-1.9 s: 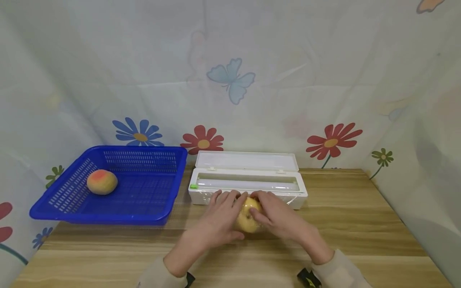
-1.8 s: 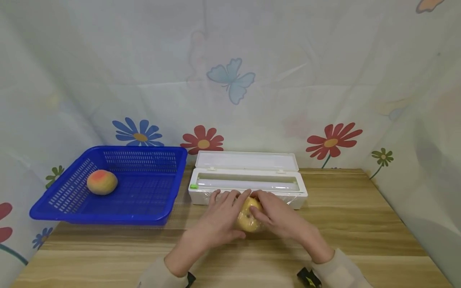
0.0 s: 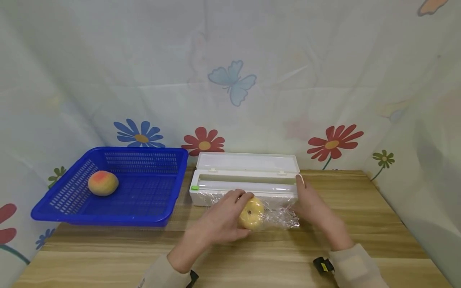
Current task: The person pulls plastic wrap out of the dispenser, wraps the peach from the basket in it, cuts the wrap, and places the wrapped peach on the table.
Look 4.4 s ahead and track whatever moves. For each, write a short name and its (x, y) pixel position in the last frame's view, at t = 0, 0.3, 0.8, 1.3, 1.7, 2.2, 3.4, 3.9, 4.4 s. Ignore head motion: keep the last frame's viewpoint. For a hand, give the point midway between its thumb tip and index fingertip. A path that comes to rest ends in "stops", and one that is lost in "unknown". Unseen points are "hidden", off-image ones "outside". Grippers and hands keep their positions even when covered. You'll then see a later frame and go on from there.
yellow-pink peach: (251, 214) (251, 214) (251, 216) (251, 222) (249, 230) (250, 240) stops
clear plastic wrap sheet: (260, 213) (260, 213) (260, 214) (261, 217) (261, 222) (259, 227) (257, 231) (255, 232) (245, 232)
left hand: (255, 211) (255, 211) (256, 214) (256, 220) (255, 228) (256, 240) (255, 240) (250, 224) (215, 197)
right hand: (294, 188) (295, 187) (293, 187) (290, 189) (291, 188) (294, 186) (290, 187) (294, 184) (246, 183)

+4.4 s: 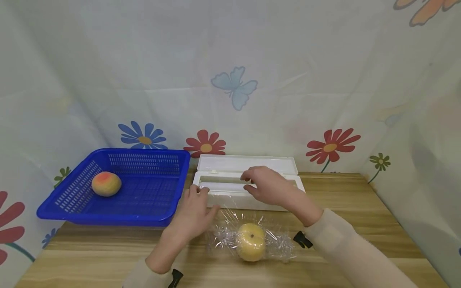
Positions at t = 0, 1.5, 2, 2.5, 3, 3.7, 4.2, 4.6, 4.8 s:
green slide cutter: hidden hidden (201, 191) (201, 190) (209, 190) (219, 191) (230, 192) (249, 192) (255, 192)
left hand: (216, 197) (209, 191) stops
right hand: (247, 183) (213, 191) (212, 193) (212, 190) (213, 189) (225, 190) (235, 191) (253, 192) (258, 192)

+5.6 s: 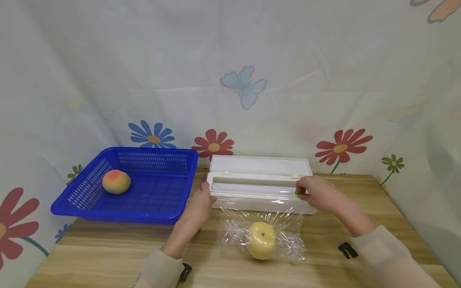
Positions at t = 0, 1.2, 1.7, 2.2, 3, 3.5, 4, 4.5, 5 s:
yellow-pink peach: (261, 241) (261, 241) (261, 241) (261, 241) (256, 235) (260, 236) (260, 239) (262, 235) (260, 227)
clear plastic wrap sheet: (262, 230) (262, 230) (262, 230) (262, 230) (251, 226) (253, 226) (252, 232) (257, 230) (261, 223)
green slide cutter: (297, 195) (316, 196) stops
left hand: (216, 191) (216, 191) (214, 185) (212, 183) (218, 180) (220, 178) (244, 204) (257, 232) (258, 224)
right hand: (301, 196) (317, 195) (315, 193) (287, 208) (258, 232) (262, 232) (262, 230) (262, 223) (261, 223)

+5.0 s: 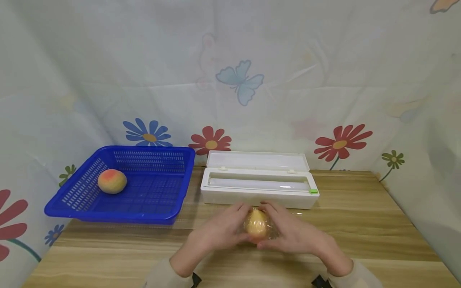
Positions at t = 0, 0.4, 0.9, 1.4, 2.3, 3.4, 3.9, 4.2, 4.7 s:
yellow-pink peach: (258, 226) (257, 224) (258, 227) (257, 228) (258, 220) (262, 209) (260, 205) stops
clear plastic wrap sheet: (257, 225) (257, 223) (258, 225) (258, 225) (258, 219) (264, 208) (263, 201) stops
left hand: (256, 223) (255, 217) (259, 219) (257, 225) (259, 215) (260, 202) stops
right hand: (259, 222) (262, 219) (261, 218) (261, 217) (259, 218) (266, 210) (264, 209) stops

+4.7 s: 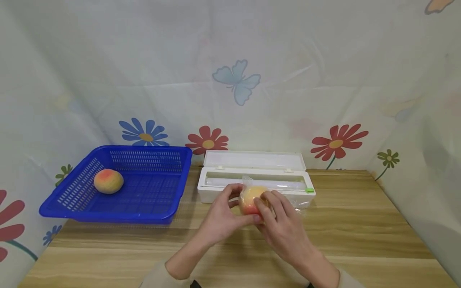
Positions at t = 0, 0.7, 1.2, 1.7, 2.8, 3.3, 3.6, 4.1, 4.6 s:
yellow-pink peach: (254, 203) (254, 202) (246, 197) (242, 192) (254, 200) stops
clear plastic wrap sheet: (258, 199) (256, 199) (251, 195) (250, 188) (256, 197) (257, 202) (257, 201) (257, 199) (256, 198)
left hand: (257, 199) (259, 198) (253, 194) (246, 187) (255, 195) (259, 201) stops
right hand: (257, 206) (258, 209) (257, 208) (266, 199) (265, 200) (261, 202) (259, 205) stops

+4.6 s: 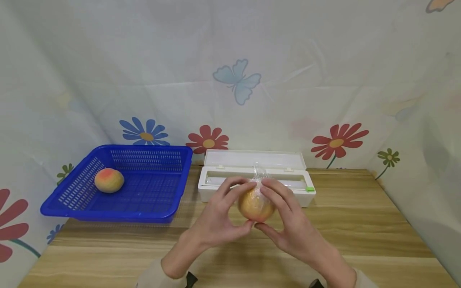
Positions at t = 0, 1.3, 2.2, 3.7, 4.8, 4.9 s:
clear plastic wrap sheet: (256, 197) (255, 205) (257, 207) (263, 197) (260, 207) (260, 208)
right hand: (263, 204) (258, 212) (260, 205) (271, 199) (265, 204) (265, 204)

